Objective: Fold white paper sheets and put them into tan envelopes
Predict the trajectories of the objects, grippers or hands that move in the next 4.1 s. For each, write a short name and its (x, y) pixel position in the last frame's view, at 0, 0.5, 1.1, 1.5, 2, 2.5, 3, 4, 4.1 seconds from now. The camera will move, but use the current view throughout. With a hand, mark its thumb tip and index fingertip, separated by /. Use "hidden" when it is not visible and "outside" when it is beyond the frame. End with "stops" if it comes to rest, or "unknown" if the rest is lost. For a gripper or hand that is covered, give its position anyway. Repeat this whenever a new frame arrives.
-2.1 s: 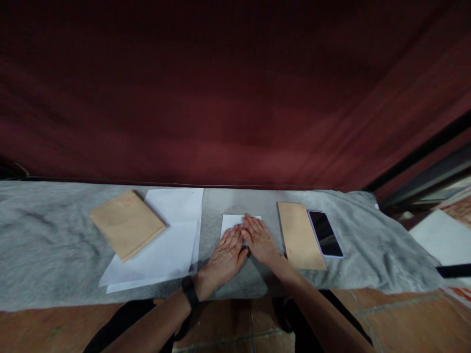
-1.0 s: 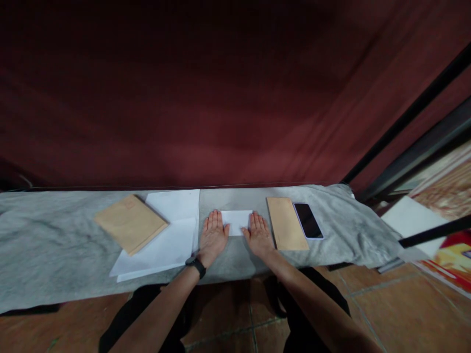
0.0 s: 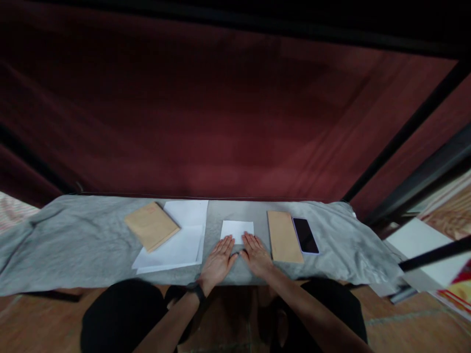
left hand: (236, 256)/(235, 242) (230, 254)/(225, 241) (238, 236)/(234, 226) (227, 241)/(222, 230) (239, 253)/(239, 239) (245, 236)/(246, 226) (246, 246)/(249, 234) (251, 267)/(250, 254) (251, 267)/(251, 254)
right hand: (241, 253)/(243, 238) (247, 254)/(250, 239) (244, 253)/(245, 240) (245, 248)/(248, 237) (242, 249)/(240, 238) (248, 245)/(247, 233) (251, 242)/(250, 231) (245, 243)/(243, 234) (245, 243)/(243, 233)

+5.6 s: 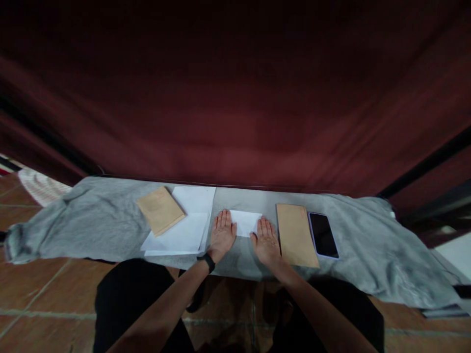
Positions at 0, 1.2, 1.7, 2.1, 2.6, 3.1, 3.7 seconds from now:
left hand: (234, 225)/(229, 213) (232, 224)/(235, 227) (230, 229)/(229, 215) (229, 232)/(233, 221) (250, 241)/(245, 224) (242, 243)/(235, 225) (241, 245)/(236, 228)
right hand: (253, 235)/(259, 221) (256, 229)/(251, 226) (262, 223)/(259, 219) (255, 230)/(253, 217) (252, 240)/(251, 225) (253, 239)/(258, 223) (248, 244)/(249, 229)

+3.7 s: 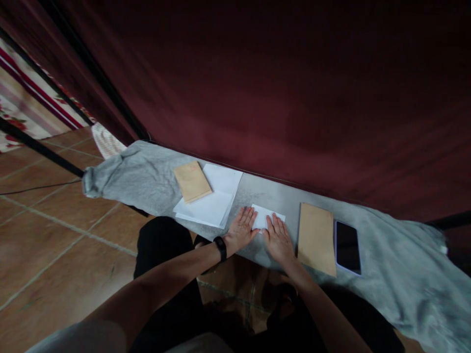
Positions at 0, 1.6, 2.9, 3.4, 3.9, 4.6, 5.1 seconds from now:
folded white paper: (266, 220) (275, 219) hidden hidden (270, 227) (275, 213) (269, 210)
tan envelope: (192, 181) (249, 210) (249, 220) (255, 222) (244, 212) (228, 213) (227, 213)
left hand: (259, 231)/(256, 214) (260, 239)/(265, 234) (258, 238)/(268, 210) (246, 236)/(258, 208) (236, 222)/(245, 198) (219, 225)/(227, 198) (220, 226)/(224, 197)
right hand: (265, 232)/(268, 219) (263, 225)/(256, 224) (275, 225)/(268, 222) (281, 220)/(272, 220) (285, 216)/(284, 217) (289, 215)/(289, 215) (284, 216)/(282, 218)

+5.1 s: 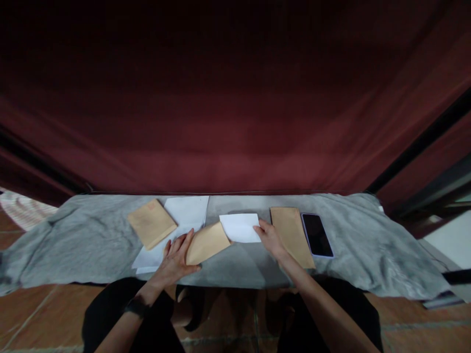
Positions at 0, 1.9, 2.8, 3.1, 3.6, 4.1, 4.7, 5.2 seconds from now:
tan envelope: (202, 245) (232, 226) (233, 231) (233, 231) (232, 232) (232, 233) (232, 231) (234, 229)
left hand: (195, 264)/(191, 231) (212, 239)/(201, 230) unknown
right hand: (255, 229)/(254, 232) (252, 229)/(249, 230) (245, 247)/(238, 237) (243, 249)/(238, 238) (244, 248)/(238, 242) (244, 261)/(236, 250) (233, 274)/(230, 253) (231, 279)/(229, 254)

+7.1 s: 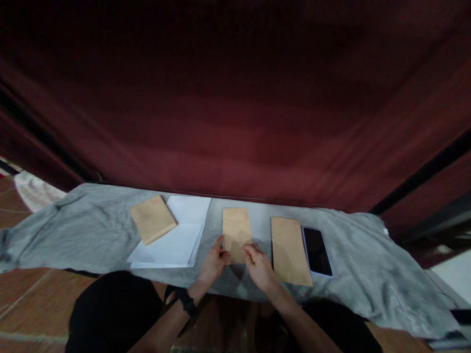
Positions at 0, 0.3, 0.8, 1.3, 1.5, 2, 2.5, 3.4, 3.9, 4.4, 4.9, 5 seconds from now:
left hand: (227, 253)/(226, 239) (242, 240)/(243, 230) (248, 219)/(248, 209) (248, 237)/(252, 227) (248, 251)/(254, 238) (246, 285)/(255, 265) (242, 300)/(251, 275) (223, 301)/(232, 272) (245, 245)/(246, 233) (248, 223)/(248, 213) (248, 243)/(252, 232) (246, 251)/(253, 239)
right hand: (244, 253)/(238, 251) (238, 264)/(238, 249) (228, 280)/(227, 255) (253, 245)/(249, 245) (254, 243)/(251, 243) (254, 244)/(249, 243) (242, 256)/(239, 243) (248, 258)/(249, 243) (248, 258)/(248, 244) (236, 272)/(241, 252) (253, 259)/(242, 257) (254, 258)/(243, 258)

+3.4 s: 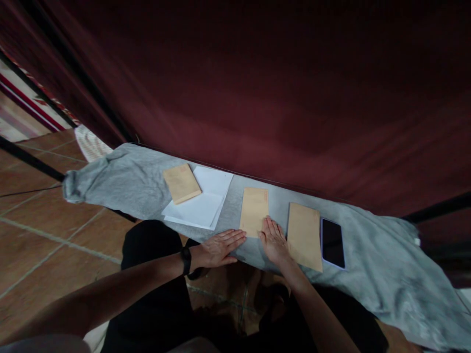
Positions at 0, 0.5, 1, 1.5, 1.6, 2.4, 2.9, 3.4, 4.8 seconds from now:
left hand: (237, 262)/(247, 241) (261, 222)/(263, 212) (267, 203)/(267, 194) (264, 221)/(269, 212) (262, 227)/(269, 218) (253, 262)/(259, 239) (250, 263)/(254, 241) (246, 259)/(249, 238) (241, 236)/(251, 233)
right hand: (262, 234)/(265, 221) (263, 233)/(264, 221) (250, 242)/(257, 226) (268, 235)/(257, 231) (268, 235)/(259, 233) (260, 252)/(260, 236) (259, 253)/(264, 238) (259, 240)/(259, 229) unknown

